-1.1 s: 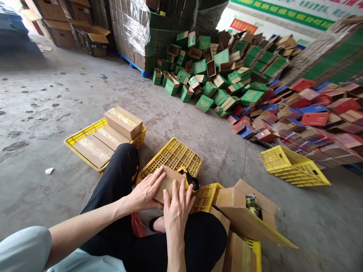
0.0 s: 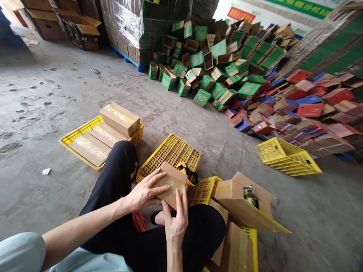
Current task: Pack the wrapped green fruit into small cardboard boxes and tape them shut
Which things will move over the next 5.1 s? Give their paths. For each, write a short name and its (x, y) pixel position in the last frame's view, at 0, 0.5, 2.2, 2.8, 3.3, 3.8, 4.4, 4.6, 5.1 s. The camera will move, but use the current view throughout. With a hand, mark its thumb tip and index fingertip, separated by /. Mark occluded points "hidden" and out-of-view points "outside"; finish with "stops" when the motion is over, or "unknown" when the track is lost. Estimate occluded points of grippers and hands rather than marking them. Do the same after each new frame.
small taped brown cardboard box: (170, 185) (170, 185) (172, 195) (166, 187) (168, 184) stops
left hand: (162, 203)/(169, 186) (164, 204)/(171, 180) (158, 180)/(157, 180) (147, 168)/(150, 167) (156, 177)/(152, 165) (155, 176)/(151, 165) (150, 171)/(151, 165) (151, 172)/(151, 165) (155, 177)/(151, 164)
right hand: (165, 201)/(176, 189) (165, 201)/(176, 189) (190, 204)/(197, 192) (185, 198)/(189, 192) (181, 194)/(189, 189) (167, 187)/(175, 182) (151, 188)/(158, 179) (147, 188)/(151, 177) (167, 199)/(172, 192)

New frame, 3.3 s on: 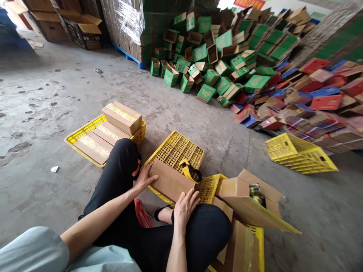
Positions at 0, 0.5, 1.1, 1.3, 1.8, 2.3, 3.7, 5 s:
left hand: (158, 175)/(154, 163) (157, 174)/(153, 163) (152, 169)/(154, 163) (153, 170)/(154, 163) (158, 175)/(154, 163) (153, 170)/(154, 163) (153, 169)/(154, 165) (185, 216)/(194, 201)
right hand: (183, 193)/(192, 188) (169, 185)/(178, 180) (153, 186)/(160, 177) (150, 187)/(153, 175) (169, 197)/(175, 190) (159, 187)/(164, 180) (157, 180)/(160, 172) (198, 199)/(192, 192)

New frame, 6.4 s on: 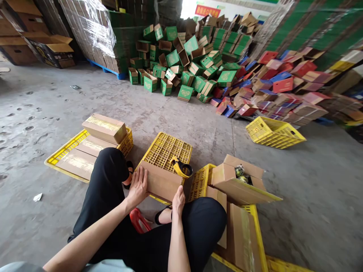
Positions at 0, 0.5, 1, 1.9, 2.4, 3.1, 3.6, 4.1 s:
small taped brown cardboard box: (160, 182) (158, 181) (158, 182) (160, 178) (159, 175) (178, 182) stops
left hand: (146, 190)/(148, 169) (167, 211)/(172, 186) (157, 204)/(162, 184) (144, 175)/(141, 163) (165, 192)/(166, 173) (190, 203)/(186, 180) (180, 194)/(175, 164) (177, 203)/(176, 167)

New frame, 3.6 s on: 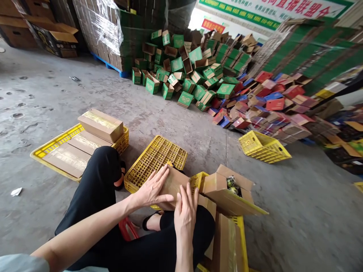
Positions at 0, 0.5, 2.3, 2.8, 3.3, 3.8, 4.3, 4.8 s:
small taped brown cardboard box: (173, 189) (172, 187) (171, 194) (154, 183) stops
left hand: (172, 201)/(170, 169) (168, 210)/(171, 172) unknown
right hand: (178, 195)/(180, 184) (171, 186)/(172, 175) (192, 210)/(195, 200) (169, 195)/(173, 193) (169, 195)/(176, 189) (164, 191)/(170, 185) (160, 190)/(165, 183) (161, 190)/(162, 183)

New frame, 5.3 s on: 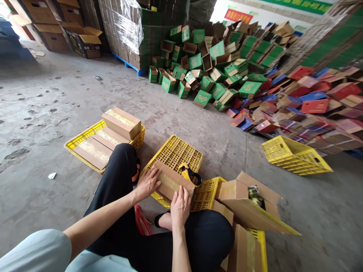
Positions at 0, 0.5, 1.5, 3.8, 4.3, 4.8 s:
small taped brown cardboard box: (171, 183) (171, 185) (169, 186) (171, 184) (169, 175) (184, 191)
left hand: (161, 182)/(163, 171) (154, 178)/(159, 171) (173, 213)/(179, 196) (155, 170)/(156, 165) (173, 185)/(173, 165) (196, 222)/(197, 193)
right hand: (177, 192)/(180, 185) (158, 178)/(159, 170) (178, 207)/(182, 198) (187, 194)/(191, 193) (178, 193)/(181, 188) unknown

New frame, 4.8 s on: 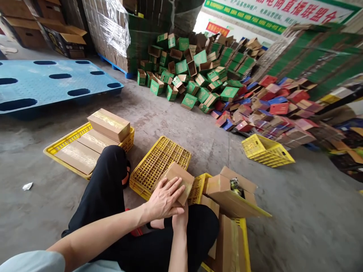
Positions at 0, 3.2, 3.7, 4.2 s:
small taped brown cardboard box: (174, 186) (162, 184) (161, 185) (162, 181)

